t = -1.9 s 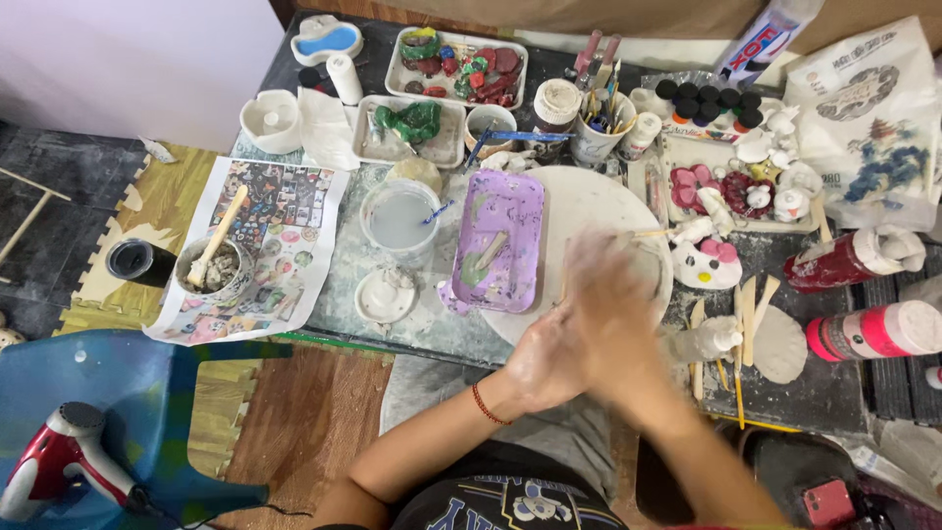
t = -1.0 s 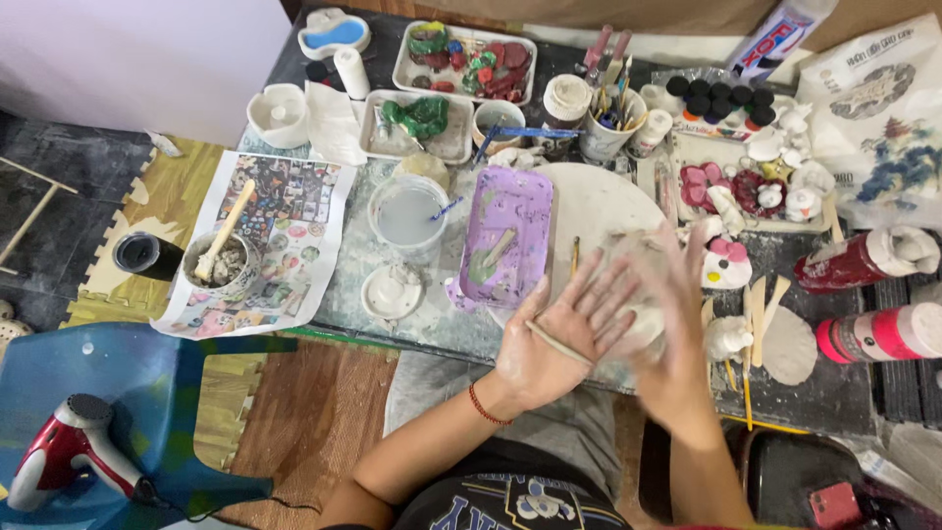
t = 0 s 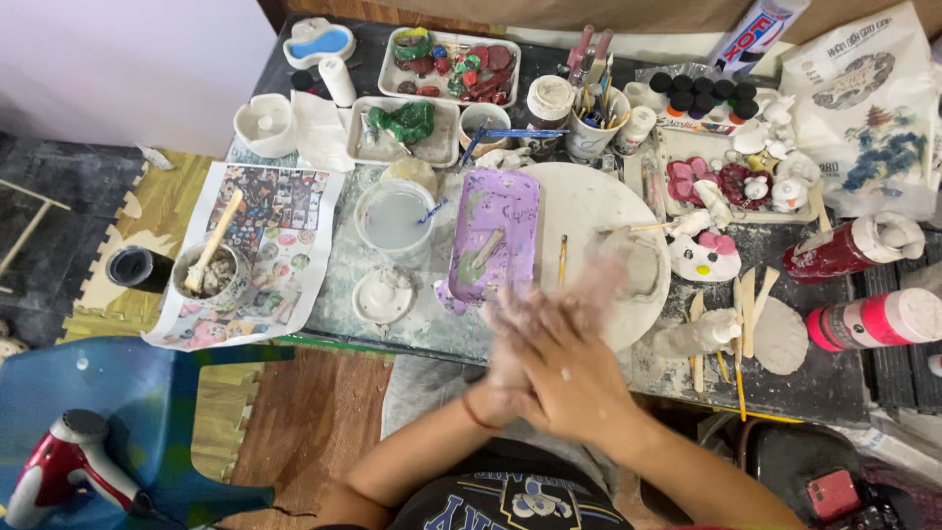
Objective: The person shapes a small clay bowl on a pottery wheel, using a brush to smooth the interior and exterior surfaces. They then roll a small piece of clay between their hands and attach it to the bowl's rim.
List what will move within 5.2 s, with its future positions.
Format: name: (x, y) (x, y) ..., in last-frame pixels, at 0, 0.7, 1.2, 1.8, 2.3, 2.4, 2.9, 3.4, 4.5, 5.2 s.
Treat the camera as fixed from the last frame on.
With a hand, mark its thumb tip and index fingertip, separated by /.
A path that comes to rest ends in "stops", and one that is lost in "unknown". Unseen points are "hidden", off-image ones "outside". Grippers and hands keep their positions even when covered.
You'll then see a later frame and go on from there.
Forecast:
left hand: (496, 363)/(508, 278) (517, 312)/(602, 266) (518, 335)/(569, 272) (518, 323)/(589, 263) (516, 312)/(583, 265) (552, 322)/(632, 292) (546, 308)/(607, 267) (505, 302)/(561, 248) (517, 310)/(599, 287) (506, 301)/(550, 253)
right hand: (490, 383)/(489, 293) (481, 360)/(502, 259) (477, 381)/(490, 269) (457, 390)/(460, 276) (473, 361)/(482, 264) (481, 343)/(496, 247) (465, 397)/(471, 286) (490, 361)/(514, 266) (490, 358)/(512, 253) (491, 343)/(500, 254)

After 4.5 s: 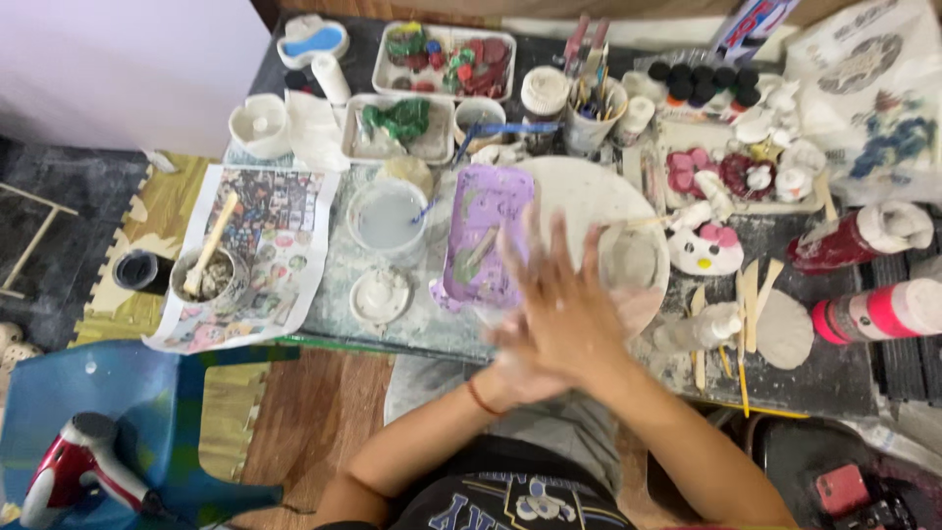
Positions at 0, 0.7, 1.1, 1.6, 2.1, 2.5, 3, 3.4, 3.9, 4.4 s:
left hand: (506, 295)/(591, 268) (495, 286)/(541, 235) (484, 308)/(544, 232) (522, 313)/(599, 296) (509, 296)/(587, 270) (537, 304)/(622, 285) (528, 278)/(613, 284) (539, 273)/(616, 273) (545, 304)/(613, 266) (485, 306)/(552, 265)
right hand: (480, 344)/(500, 237) (482, 328)/(487, 238) (469, 369)/(475, 265) (473, 343)/(492, 237) (476, 348)/(490, 245) (480, 318)/(504, 217) (582, 345)/(574, 308) (579, 360)/(566, 312) (474, 370)/(486, 270) (464, 401)/(465, 294)

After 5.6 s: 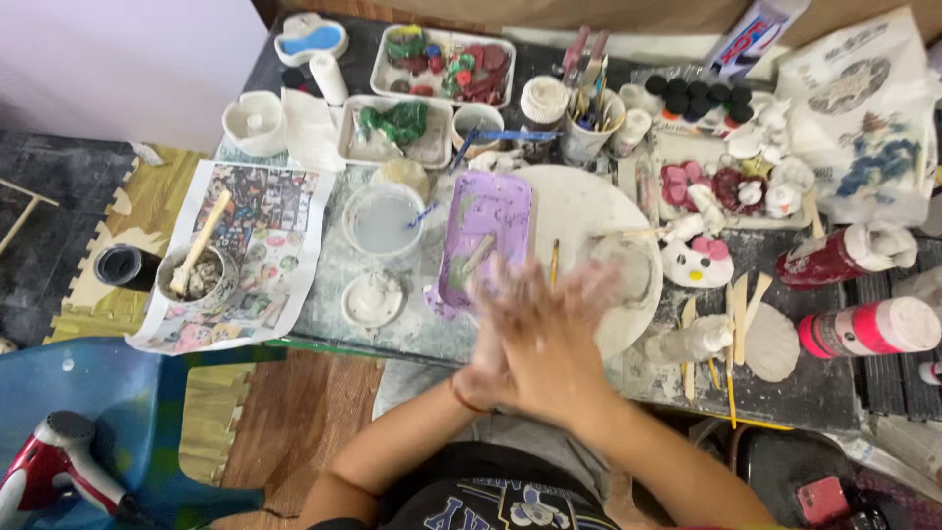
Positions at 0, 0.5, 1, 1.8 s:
left hand: (512, 321)/(554, 285) (527, 312)/(608, 271) (513, 307)/(572, 267) (513, 300)/(576, 268)
right hand: (460, 383)/(480, 274) (471, 353)/(500, 247) (464, 375)/(494, 270) (464, 328)/(502, 229)

